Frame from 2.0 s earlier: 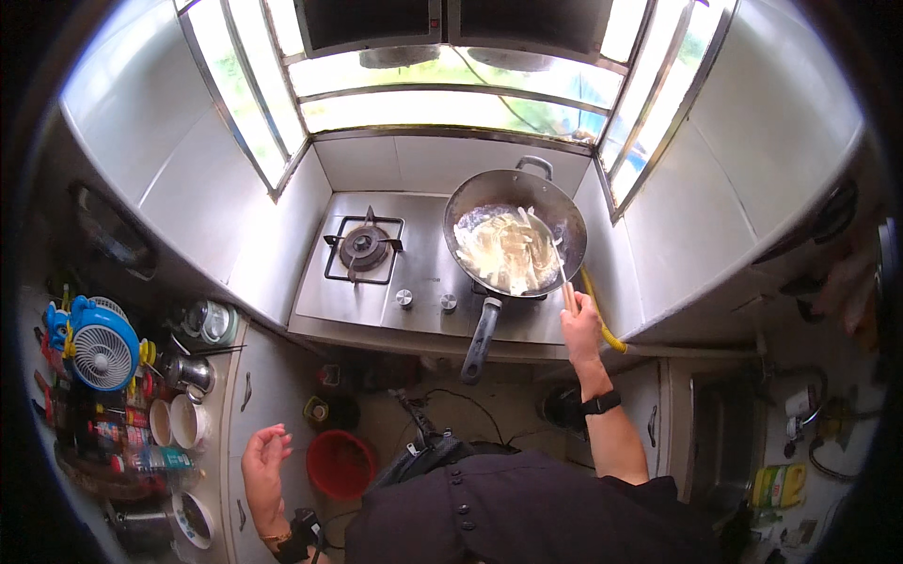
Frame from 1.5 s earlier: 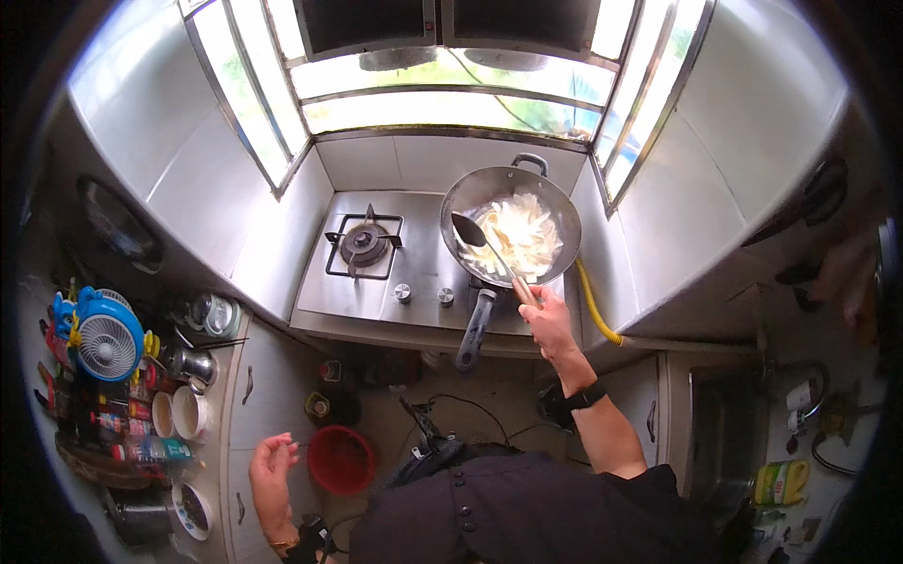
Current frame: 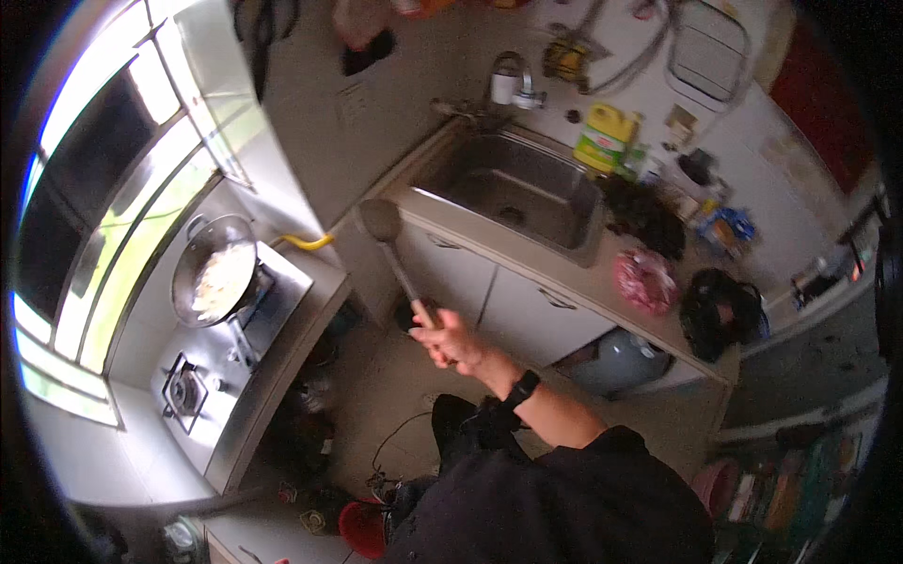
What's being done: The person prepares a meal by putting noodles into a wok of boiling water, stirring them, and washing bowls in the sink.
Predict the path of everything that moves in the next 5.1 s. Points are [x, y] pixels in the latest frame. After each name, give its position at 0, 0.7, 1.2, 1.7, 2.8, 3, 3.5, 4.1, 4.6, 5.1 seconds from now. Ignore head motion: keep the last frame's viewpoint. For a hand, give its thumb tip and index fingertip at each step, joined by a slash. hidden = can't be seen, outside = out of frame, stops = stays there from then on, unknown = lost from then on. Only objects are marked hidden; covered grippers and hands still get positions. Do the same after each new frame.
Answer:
metal spatula with wooden handle: [399, 268] [587, 255] hidden hidden hidden hidden hidden hidden hidden hidden
left hand: outside/[284, 563] [361, 531]/[363, 530] [452, 555]/[446, 552] outside outside outside outside outside outside outside
right hand: [415, 331]/[417, 325] [595, 312]/[598, 284] [610, 301]/[606, 275] [498, 403]/[497, 399] [464, 545]/[461, 544] [483, 558]/[478, 556] outside outside outside [495, 551]/[485, 557]

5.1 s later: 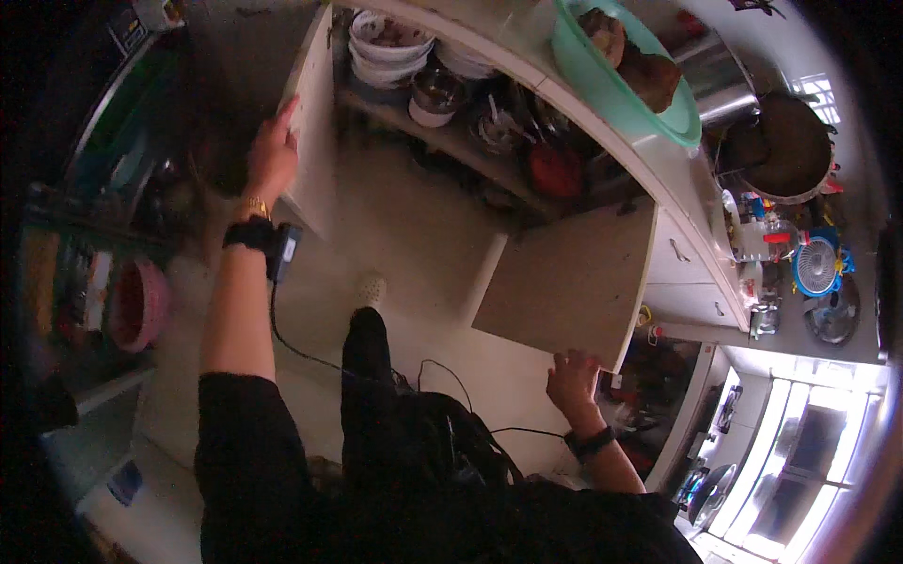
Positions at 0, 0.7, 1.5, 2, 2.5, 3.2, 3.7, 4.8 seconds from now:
smaller steel bowl: hidden hidden hidden [578, 308] [626, 464] [610, 534] outside outside
larger steel bowl: hidden hidden hidden [569, 299] [625, 453] [612, 529] outside outside
white cabinet door: [313, 127] [312, 142] [332, 116] [404, 107] hidden hidden hidden hidden
white cabinet door: [567, 285] [581, 293] [581, 293] [581, 293] [570, 283] [594, 288] hidden hidden
left hand: [292, 145]/[295, 109] [272, 150]/[282, 118] [272, 160]/[283, 131] [402, 130]/[398, 100] [620, 341]/[624, 331] [601, 339]/[590, 321] outside/[648, 562] outside
right hand: [550, 375]/[556, 361] [586, 157]/[572, 151] [596, 166]/[597, 157] [587, 346]/[575, 340] [608, 492]/[606, 483] [587, 554]/[583, 550] outside outside

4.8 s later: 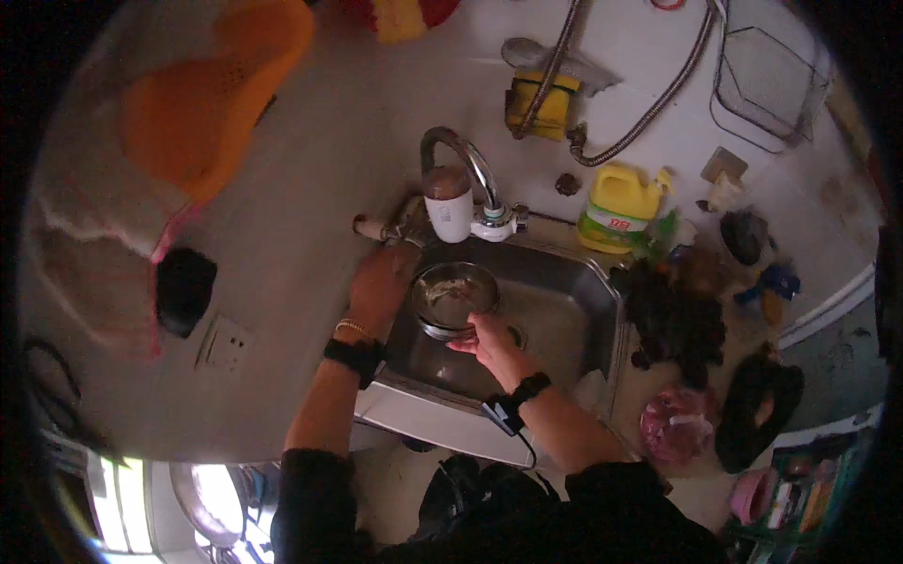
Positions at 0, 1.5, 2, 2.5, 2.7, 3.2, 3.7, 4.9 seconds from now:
smaller steel bowl: [457, 296] [451, 303] [418, 344] [356, 438] [347, 472] [333, 520] [332, 537] [700, 547]
larger steel bowl: [453, 305] [448, 311] [413, 350] [355, 440] [349, 472] [333, 520] [333, 532] [700, 550]
left hand: [407, 268]/[397, 253] [433, 263]/[431, 239] [448, 373]/[449, 344] [399, 470]/[401, 449] [372, 509]/[369, 491] [363, 549]/[356, 537] outside/[364, 562] outside/[690, 537]
right hand: [467, 320]/[462, 314] [463, 320]/[464, 317] [447, 363]/[451, 345] [397, 436]/[387, 409] [387, 465]/[376, 444] [357, 511]/[337, 493] [361, 526]/[342, 508] [736, 548]/[723, 531]

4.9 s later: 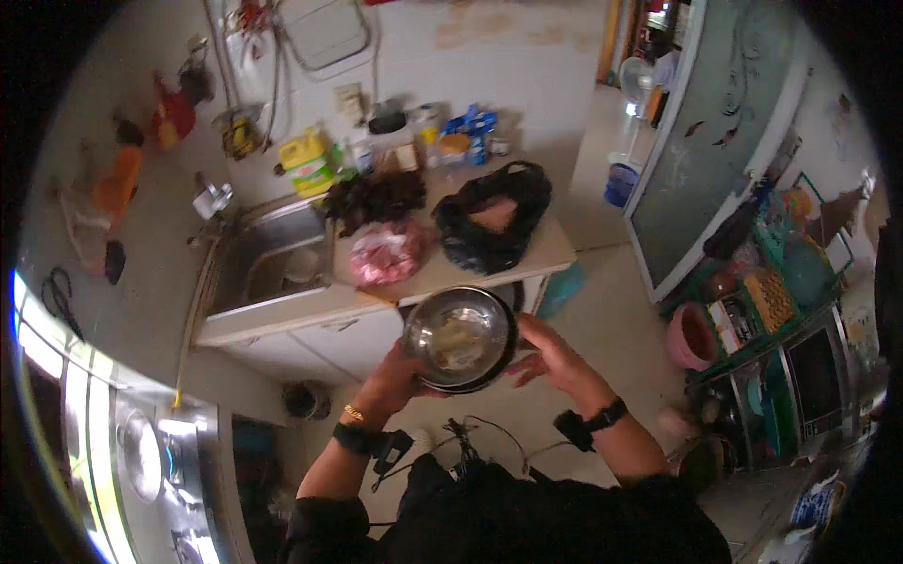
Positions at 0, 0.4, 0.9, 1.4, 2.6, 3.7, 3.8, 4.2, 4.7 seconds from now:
smaller steel bowl: [456, 337] [617, 269] [634, 204] [595, 168] [610, 147] [631, 149] [636, 160] [655, 207] [673, 289]
larger steel bowl: [463, 343] [623, 275] [638, 208] [600, 168] [609, 146] [626, 148] [631, 159] [650, 204] [673, 288]
left hand: [434, 366]/[434, 330] [600, 304]/[605, 281] [625, 212]/[619, 201] [601, 181]/[584, 179] [632, 157]/[623, 153] [648, 147]/[639, 157] [652, 158]/[645, 169] [671, 203]/[663, 218] [691, 286]/[687, 314]
right hand: [523, 326]/[510, 325] [690, 319]/[684, 318] [722, 234]/[718, 235] [661, 129]/[659, 132] [524, 66]/[511, 66] [526, 117]/[515, 121] [543, 127]/[533, 132] [590, 159]/[583, 166] [656, 246]/[636, 259]

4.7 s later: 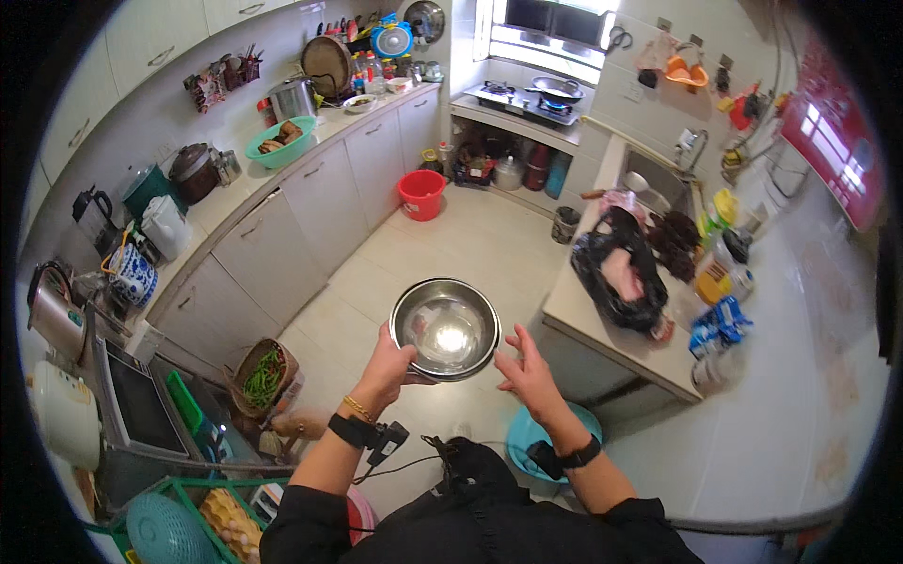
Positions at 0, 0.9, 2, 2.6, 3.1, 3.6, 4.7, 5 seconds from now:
smaller steel bowl: [444, 327] [506, 157] [652, 167] [668, 193] [672, 198] [669, 200] [672, 192] [675, 192]
larger steel bowl: [444, 331] [502, 158] [645, 164] [664, 189] [669, 197] stops
left hand: [418, 354]/[409, 317] [491, 146]/[498, 138] [603, 131]/[614, 131] [623, 134]/[627, 138] [674, 168]/[684, 167] [689, 171]/[689, 174] [662, 183]/[662, 193] [665, 185]/[663, 196]
right hand: [498, 358]/[508, 335] [515, 169]/[525, 169] [641, 171]/[641, 175] [654, 192]/[655, 194] [661, 194]/[663, 209] [660, 198]/[662, 210] [664, 192]/[672, 209] [674, 201]/[691, 206]

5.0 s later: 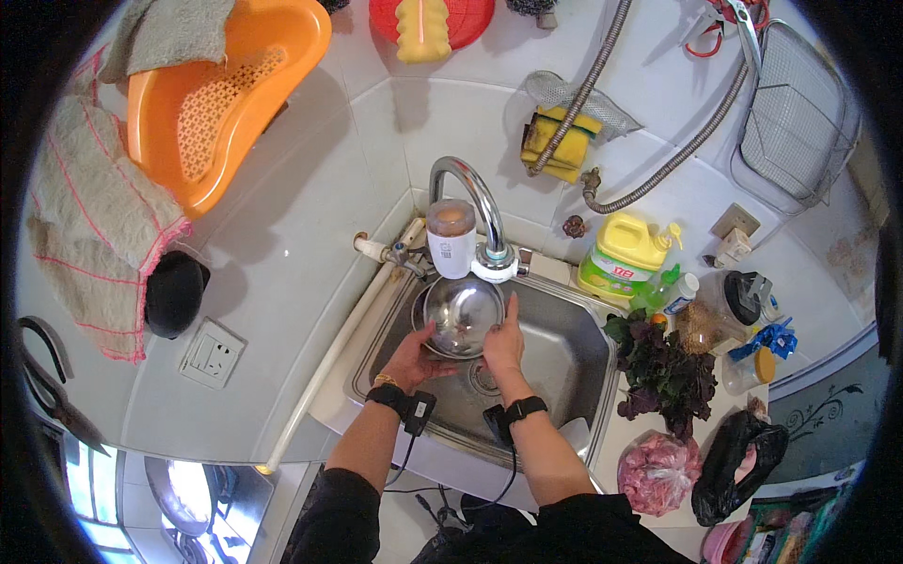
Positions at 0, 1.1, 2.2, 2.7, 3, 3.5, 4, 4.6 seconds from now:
smaller steel bowl: [463, 316] [522, 322] [506, 332] [354, 422] [361, 456] [334, 450] [468, 354] [535, 331]
larger steel bowl: [449, 321] [443, 319] [394, 330] [371, 429] [354, 460] [331, 459] [402, 351] [388, 340]
left hand: [433, 329]/[446, 334] [442, 361]/[433, 347] [364, 351]/[351, 310] [340, 426]/[353, 416] [318, 471]/[329, 460] [330, 485]/[320, 462] [393, 385]/[358, 329] [377, 362]/[358, 324]
right hand: [492, 329]/[516, 295] [533, 346]/[557, 339] [544, 373]/[569, 337] [395, 390]/[388, 361] [394, 281]/[411, 254] [399, 284]/[424, 244] [518, 374]/[527, 335] [569, 358]/[592, 322]

